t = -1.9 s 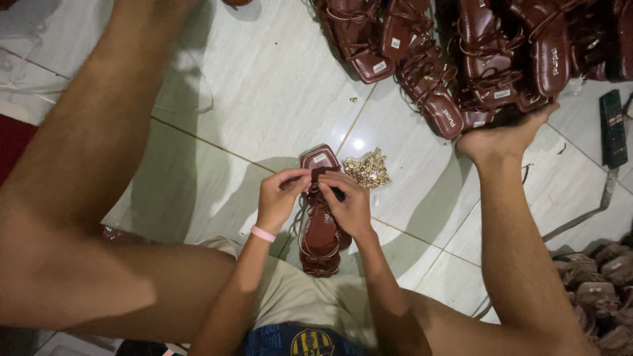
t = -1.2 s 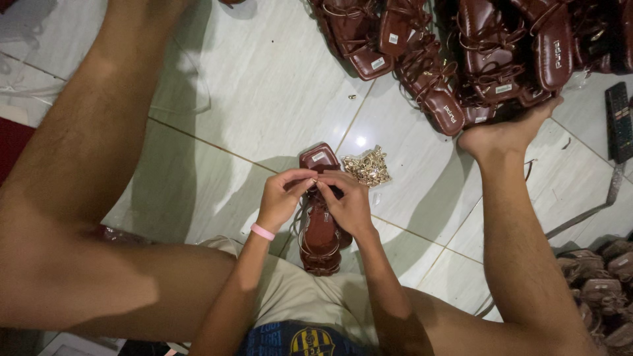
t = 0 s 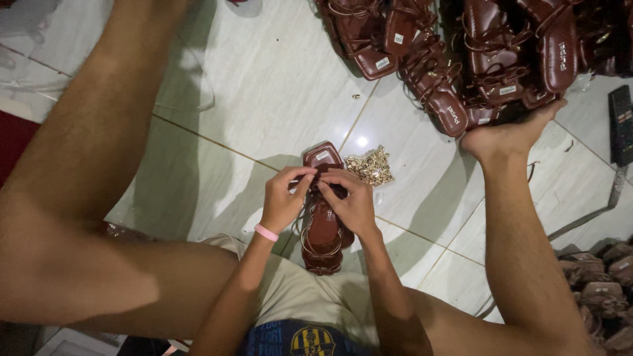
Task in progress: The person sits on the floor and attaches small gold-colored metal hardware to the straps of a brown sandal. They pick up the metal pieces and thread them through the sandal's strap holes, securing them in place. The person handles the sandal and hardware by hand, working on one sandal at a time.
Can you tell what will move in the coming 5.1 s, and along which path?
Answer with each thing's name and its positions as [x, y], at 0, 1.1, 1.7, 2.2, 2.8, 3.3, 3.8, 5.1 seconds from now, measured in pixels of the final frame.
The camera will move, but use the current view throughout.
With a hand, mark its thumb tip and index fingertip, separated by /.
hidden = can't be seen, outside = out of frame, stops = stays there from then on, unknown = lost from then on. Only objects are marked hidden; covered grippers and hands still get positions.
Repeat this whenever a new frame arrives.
small gold metal piece: [316, 176] [323, 177] [324, 179] [325, 180] stops
left hand: [310, 177]/[313, 170] [315, 184]/[319, 175] [316, 185]/[320, 179] [316, 187]/[322, 180] [324, 188]/[322, 178] stops

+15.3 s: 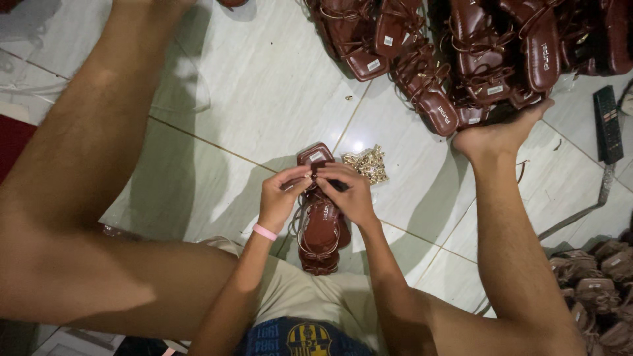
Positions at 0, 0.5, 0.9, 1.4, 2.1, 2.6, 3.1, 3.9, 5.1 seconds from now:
small gold metal piece: [311, 176] [312, 174] [313, 175] [320, 173] [324, 172] [331, 177] [328, 177] [326, 179] [318, 169]
left hand: [309, 181]/[309, 168] [309, 178]/[309, 166] [311, 178]/[311, 168] [314, 176]/[314, 168] [318, 174]/[316, 166] [324, 177]/[326, 171] [321, 177]/[325, 170] [322, 180]/[325, 174] [313, 169]/[316, 159]
right hand: [319, 182]/[320, 173] [318, 180]/[320, 176] [318, 180]/[321, 175] [322, 179]/[324, 174] [333, 177]/[335, 176] [334, 180]/[335, 178] [330, 179]/[332, 177] [326, 180]/[328, 177] [324, 177]/[325, 167]

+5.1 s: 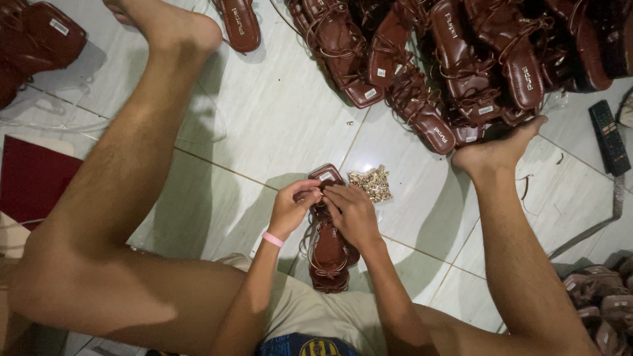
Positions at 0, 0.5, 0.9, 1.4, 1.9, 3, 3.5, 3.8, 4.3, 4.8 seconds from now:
small gold metal piece: [321, 193] [322, 195] [321, 196] [321, 195] [320, 193] [334, 198] hidden hidden hidden hidden
thin brown strap piece: hidden hidden hidden hidden hidden hidden hidden [340, 36] [340, 36] [368, 130]
left hand: [317, 194]/[320, 184] [319, 197]/[320, 191] [318, 197]/[319, 189] [315, 197]/[316, 190] [315, 194]/[314, 190] [334, 202]/[334, 194] [320, 197]/[321, 188] [389, 205]/[393, 196] [409, 265]/[412, 259] [401, 259]/[401, 250]
right hand: [326, 200]/[327, 191] [327, 199]/[328, 194] [325, 203]/[328, 189] [327, 202]/[329, 194] [326, 200]/[326, 192] [566, 128]/[517, 84] [586, 123]/[534, 94] outside/[632, 228] [407, 137]/[416, 125] [399, 151]/[400, 147]

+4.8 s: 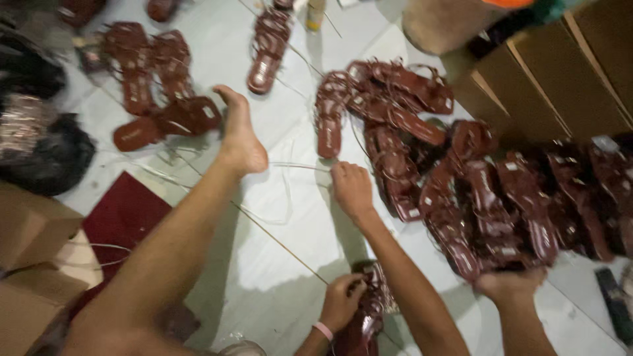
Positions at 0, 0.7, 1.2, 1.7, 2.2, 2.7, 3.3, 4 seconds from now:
small gold metal piece: hidden [275, 229] [262, 234] [257, 234] [259, 237] [257, 237] [256, 236] [263, 239]
thin brown strap piece: [302, 166] [315, 265] [286, 250] [285, 250] [286, 251] [284, 252] [283, 253] [288, 254]
left hand: [366, 282]/[363, 272] [273, 235]/[275, 228] [257, 236]/[264, 232] [251, 238]/[259, 233] [255, 239]/[262, 235] [254, 240]/[260, 233] [249, 240]/[257, 232] [258, 241]/[265, 236]
right hand: [338, 177]/[339, 173] [346, 259]/[342, 254] [324, 258]/[322, 254] [326, 260]/[324, 255] [325, 260]/[322, 256] [324, 261]/[322, 255] [324, 262]/[319, 253] [327, 254]/[318, 252]

